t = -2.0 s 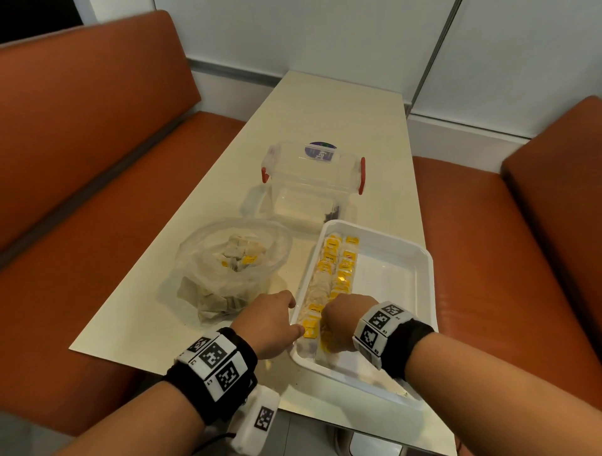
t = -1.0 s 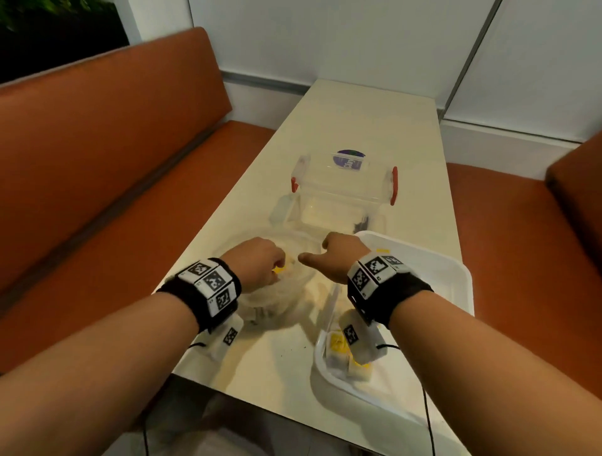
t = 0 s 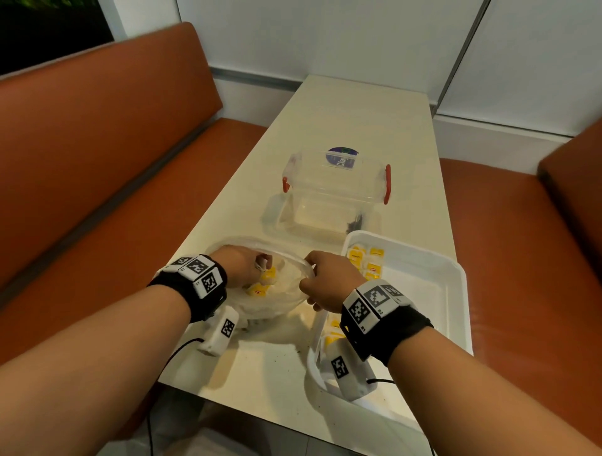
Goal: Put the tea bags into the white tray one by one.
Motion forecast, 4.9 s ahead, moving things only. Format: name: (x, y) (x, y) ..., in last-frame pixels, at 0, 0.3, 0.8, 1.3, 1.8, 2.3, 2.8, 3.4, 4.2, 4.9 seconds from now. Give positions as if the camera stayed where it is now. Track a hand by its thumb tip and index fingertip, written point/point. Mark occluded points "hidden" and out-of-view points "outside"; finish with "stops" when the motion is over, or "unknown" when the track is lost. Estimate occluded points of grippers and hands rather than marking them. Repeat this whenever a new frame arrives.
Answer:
clear plastic bag of tea bags: (263, 285) (268, 286) (265, 287) (261, 291) (258, 292) (256, 282) (255, 284) (251, 288) stops
first bunch of tea bags: hidden hidden hidden hidden hidden (262, 260) (241, 235) (263, 187) (338, 291) (334, 289)
green-tagged tea bag: hidden hidden hidden hidden hidden hidden hidden hidden (352, 285) (382, 289)
left hand: (263, 267)/(267, 270) (264, 299)/(272, 281) (254, 298)/(264, 287) (253, 300)/(262, 290) (268, 296)/(267, 296) (268, 254)/(260, 259) (237, 224)/(241, 215) (251, 172)/(261, 157) (331, 257)/(347, 270) (364, 288)/(365, 269)
right hand: (304, 279)/(300, 270) (300, 279)/(295, 271) (299, 279)/(296, 269) (298, 279)/(295, 269) (299, 281)/(294, 270) (297, 264)/(295, 255) (297, 257)/(298, 250) (291, 270)/(277, 240) (364, 234)/(358, 238) (394, 205)/(386, 208)

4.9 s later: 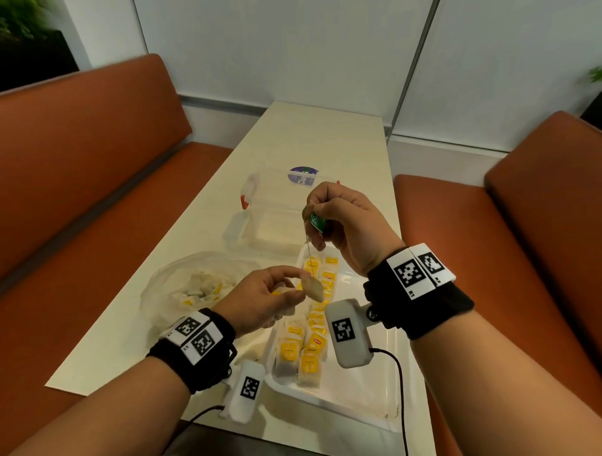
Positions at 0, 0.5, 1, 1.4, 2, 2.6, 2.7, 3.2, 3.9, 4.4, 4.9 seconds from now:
first bunch of tea bags: (280, 293) (287, 300) hidden hidden hidden hidden hidden hidden (260, 347) (280, 333) (278, 338)
green-tagged tea bag: (312, 287) (311, 278) (309, 299) (313, 345) (286, 371) (282, 367) (287, 368) (286, 365) stops
yellow-tagged tea bag: hidden hidden hidden hidden hidden hidden hidden hidden hidden (277, 330) (291, 307)
left hand: (307, 290)/(309, 273) (303, 270)/(305, 282) (307, 287)/(309, 297) (291, 323)/(288, 328) (282, 328)/(279, 335) (283, 327)/(281, 331) (283, 328)/(282, 332) (282, 330)/(280, 335) (272, 295)/(278, 318) (268, 290)/(296, 309) (295, 308)/(290, 315)
right hand: (316, 213)/(309, 216) (319, 260)/(315, 259) (307, 280)/(308, 255) (307, 328)/(312, 331) (287, 356)/(283, 355) (281, 352)/(282, 348) (281, 350)/(285, 345) (296, 373)/(297, 361) (296, 322)/(302, 326) (285, 310)/(291, 313) (310, 299)/(312, 297)

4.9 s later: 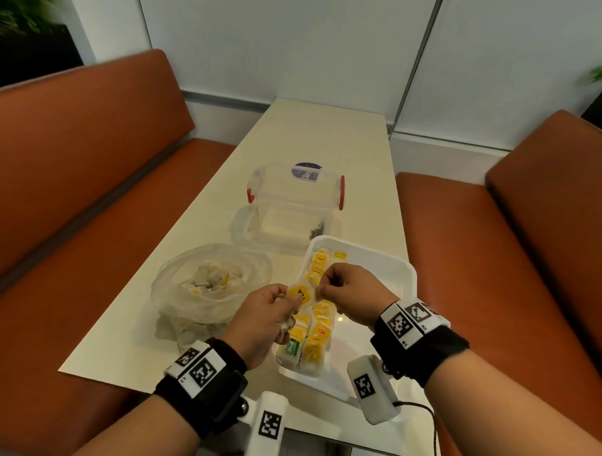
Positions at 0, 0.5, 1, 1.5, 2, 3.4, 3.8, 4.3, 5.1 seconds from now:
first bunch of tea bags: (287, 324) (279, 290) (280, 321) hidden hidden (298, 285) hidden hidden hidden
yellow-tagged tea bag: (300, 294) (309, 304) (321, 333) (309, 362) (309, 362) (318, 359) stops
plain tea bag: hidden hidden hidden hidden hidden (325, 281) (349, 268) (356, 265) (349, 261)
left hand: (303, 297)/(298, 302) (302, 300)/(297, 298) (299, 332)/(299, 328) (291, 334)/(291, 324) (293, 332)/(292, 322) (325, 286)/(321, 283) (305, 306)/(301, 301) (304, 314)/(306, 307) (303, 279)/(301, 293)
right hand: (317, 288)/(319, 286) (309, 304)/(303, 298) (314, 329)/(313, 318) (311, 360)/(306, 351) (306, 359)/(307, 341) (333, 275)/(334, 277) (356, 268)/(354, 273) (359, 265)/(358, 268) (353, 260)/(360, 259)

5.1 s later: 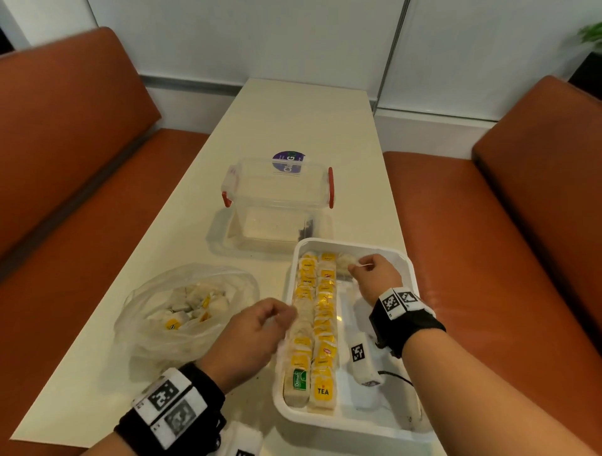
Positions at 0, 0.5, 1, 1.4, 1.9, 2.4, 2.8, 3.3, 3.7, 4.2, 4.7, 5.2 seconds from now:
clear plastic bag of tea bags: (186, 317) (186, 317) (186, 317) (186, 317) (186, 317) (186, 317) (200, 332) (191, 329) (191, 329) (188, 319) (156, 329) (156, 329)
plain tea bag: hidden (289, 315) (317, 300) (358, 271) (346, 271) (344, 273) (342, 275) (342, 275) (342, 275) (342, 275) hidden hidden
second bunch of tea bags: hidden hidden hidden hidden hidden hidden hidden hidden (204, 314) (161, 283) (195, 284) (236, 280)
yellow-tagged tea bag: hidden hidden hidden hidden hidden hidden hidden hidden hidden hidden (218, 255) (297, 253)
left hand: (296, 304)/(295, 318) (291, 274)/(306, 288) (318, 302)/(322, 305) (296, 318)/(278, 325) (295, 319)/(278, 325) (237, 300)/(237, 309) (192, 357)/(196, 317) (209, 327)/(206, 318) (200, 317)/(202, 307) (173, 268)/(178, 268) (203, 265)/(220, 250) (264, 269)/(248, 270)
right hand: (349, 263)/(356, 262) (300, 300)/(303, 300) (324, 290)/(323, 294) (366, 262)/(364, 265) (353, 264)/(350, 266) (310, 259)/(317, 258) (241, 298)/(245, 281) (233, 310)/(231, 288) (234, 304)/(234, 283) (234, 291)/(236, 274) (229, 241)/(229, 249) (288, 234)/(285, 230)

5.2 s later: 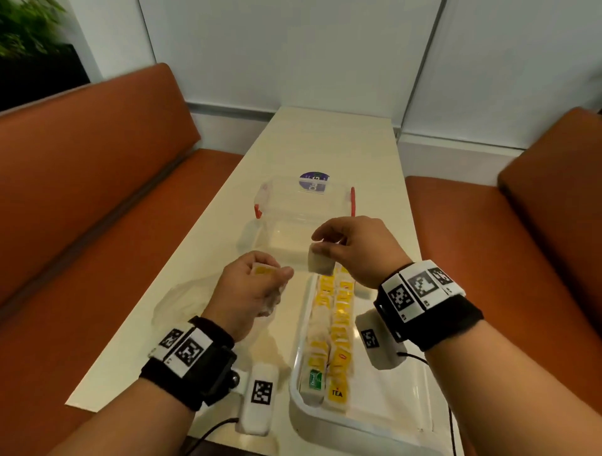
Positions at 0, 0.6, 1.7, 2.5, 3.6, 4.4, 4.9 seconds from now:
second bunch of tea bags: (266, 277) (301, 261) (308, 303) (295, 305) (295, 299) (319, 278) (309, 263)
yellow-tagged tea bag: (321, 258) (334, 262) (366, 282) (368, 262) stops
yellow-tagged tea bag: hidden hidden hidden hidden (308, 275) (338, 266) (339, 267)
left hand: (291, 270)/(277, 270) (327, 259)/(322, 270) (328, 309)/(326, 307) (292, 261)/(310, 286) (283, 255)/(303, 272) (337, 280)/(340, 278) (332, 261)/(330, 267)
right hand: (314, 241)/(311, 237) (327, 252)/(329, 239) (371, 285)/(369, 283) (318, 289)/(317, 284) (322, 279)/(326, 280) (339, 271)/(335, 269) (339, 277)/(335, 275)

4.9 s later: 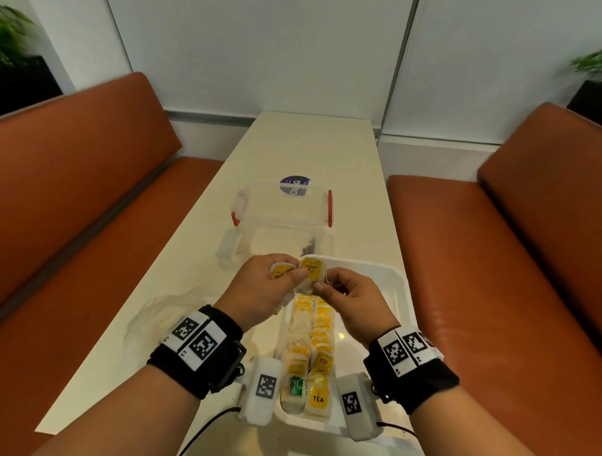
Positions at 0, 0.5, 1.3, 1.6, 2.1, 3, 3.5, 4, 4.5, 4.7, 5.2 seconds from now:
second bunch of tea bags: (281, 270) (286, 302) (286, 301) (285, 301) (276, 308) (271, 298) (286, 287) (257, 270) (269, 306) (272, 312) (288, 291)
yellow-tagged tea bag: (311, 272) (358, 291) (345, 295) (344, 294) hidden hidden hidden hidden hidden hidden (344, 296)
pale tea bag: hidden hidden hidden hidden hidden (297, 301) (313, 290) (316, 303) (299, 285) (304, 272) (327, 249)
left hand: (304, 266)/(303, 273) (306, 302)/(304, 308) (305, 301)/(304, 305) (304, 300)/(302, 305) (260, 267)/(292, 292) (277, 287)/(277, 283) (310, 286)/(310, 290) (267, 244)/(264, 254) (255, 270)/(270, 288) (258, 273)/(268, 294) (320, 298)/(314, 273)
right hand: (312, 282)/(309, 280) (359, 291)/(359, 302) (349, 298)/(356, 299) (345, 298)/(355, 298) (285, 292)/(288, 288) (294, 305)/(291, 293) (312, 291)/(315, 290) (321, 299)/(320, 302) (301, 284)/(301, 283) (305, 269)/(305, 269) (331, 245)/(326, 245)

